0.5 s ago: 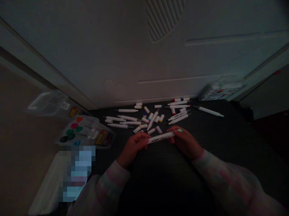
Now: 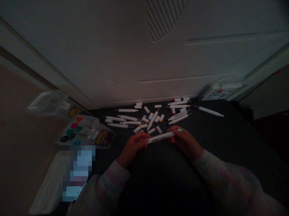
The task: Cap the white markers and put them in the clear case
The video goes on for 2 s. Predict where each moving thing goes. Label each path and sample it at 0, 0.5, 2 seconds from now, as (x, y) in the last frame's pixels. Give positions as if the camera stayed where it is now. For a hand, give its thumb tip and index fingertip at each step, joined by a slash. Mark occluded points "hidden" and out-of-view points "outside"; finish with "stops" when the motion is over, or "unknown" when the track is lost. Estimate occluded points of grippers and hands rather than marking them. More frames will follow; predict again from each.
left hand: (148, 139)/(150, 138) (147, 141)/(150, 138) (109, 137)/(90, 135)

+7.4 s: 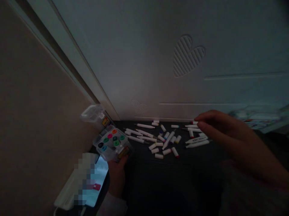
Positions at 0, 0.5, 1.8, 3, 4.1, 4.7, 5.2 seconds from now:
left hand: (125, 153)/(115, 145) (114, 157)/(100, 151) (117, 153)/(116, 139) (159, 154)/(158, 145) (152, 140)/(152, 135) (153, 135)/(153, 135) (154, 136)/(154, 137)
right hand: (197, 124)/(195, 125) (200, 125)/(197, 123) (219, 126)/(211, 124) (184, 126)/(183, 130) (212, 113)/(209, 116) (206, 114)/(204, 117) (204, 115)/(202, 117)

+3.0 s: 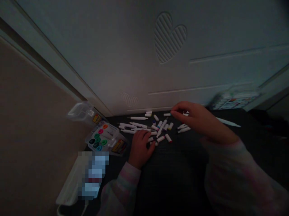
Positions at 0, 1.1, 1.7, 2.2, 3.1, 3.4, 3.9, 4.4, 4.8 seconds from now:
white marker with orange-brown tip: (139, 125) hidden hidden hidden hidden hidden (143, 122) (141, 120) (152, 133)
left hand: (153, 142)/(152, 134) (146, 131)/(145, 126) (146, 126)/(147, 126) (148, 126)/(148, 128) (150, 127)/(150, 128) (151, 128)/(150, 129) (150, 128)/(151, 125) (146, 128)/(143, 116) (150, 130)/(147, 121)
right hand: (172, 112)/(172, 116) (198, 97)/(196, 100) (193, 98)/(191, 101) (191, 99)/(189, 101) (191, 99)/(190, 101) (191, 99)/(189, 101) (191, 99)/(190, 101) (188, 99)/(186, 102) (171, 113)/(169, 116)

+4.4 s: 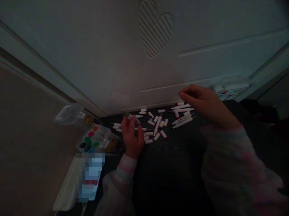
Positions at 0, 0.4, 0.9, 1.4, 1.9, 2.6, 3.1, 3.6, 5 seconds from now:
white marker with orange-brown tip: (134, 119) (146, 132) (149, 132) (176, 103) (212, 99) (176, 128) (177, 130) stops
left hand: (140, 126)/(135, 115) (143, 129)/(140, 119) (147, 133)/(136, 118) (142, 131)/(142, 128) (152, 146)/(153, 140) (150, 139)/(151, 135) (154, 139)/(155, 135) (152, 139)/(151, 136) (150, 135)/(153, 138)
right hand: (180, 95)/(179, 98) (163, 110)/(162, 114) (143, 131)/(147, 134) (173, 98)/(176, 106) (211, 92)/(212, 106) (174, 125)/(176, 131) (178, 126)/(179, 128) (177, 127)/(178, 129) (175, 127)/(176, 130)

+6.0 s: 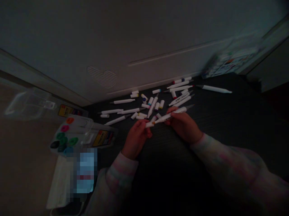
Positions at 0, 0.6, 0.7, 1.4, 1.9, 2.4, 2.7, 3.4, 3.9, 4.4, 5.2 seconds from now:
white marker with orange-brown tip: (172, 115) (169, 116) (169, 116) (166, 118) (166, 118) (167, 122) (169, 125) (170, 128) (172, 129) (172, 126) (173, 126)
white marker cap with brown end: (149, 125) (151, 125) (152, 125) (151, 126) (152, 126) (150, 128) (152, 131) (158, 137) (159, 137) (157, 132) (158, 133)
left hand: (146, 122)/(149, 123) (148, 123)/(149, 124) (149, 124)/(150, 124) (155, 129)/(152, 125) (155, 129)/(152, 125) (155, 130)/(153, 127) (157, 132)/(155, 130) (158, 143)/(159, 134) (159, 142)/(158, 142) (154, 133)/(154, 138) (157, 136)/(155, 140)
right hand: (171, 114)/(170, 114) (166, 114)/(166, 115) (166, 114)/(166, 115) (164, 115)/(165, 119) (164, 114)/(165, 118) (163, 119)/(166, 122) (166, 116)/(167, 127) (167, 118)/(167, 127) (169, 120)/(164, 129) (169, 119)/(159, 127) (168, 120)/(162, 129)

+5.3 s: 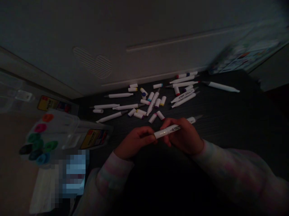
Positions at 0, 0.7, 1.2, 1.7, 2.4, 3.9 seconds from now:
right hand: (170, 119)/(164, 130) (172, 120)/(163, 128) (171, 120)/(162, 128) (172, 120)/(162, 129) (167, 122)/(158, 131) (168, 120)/(164, 128)

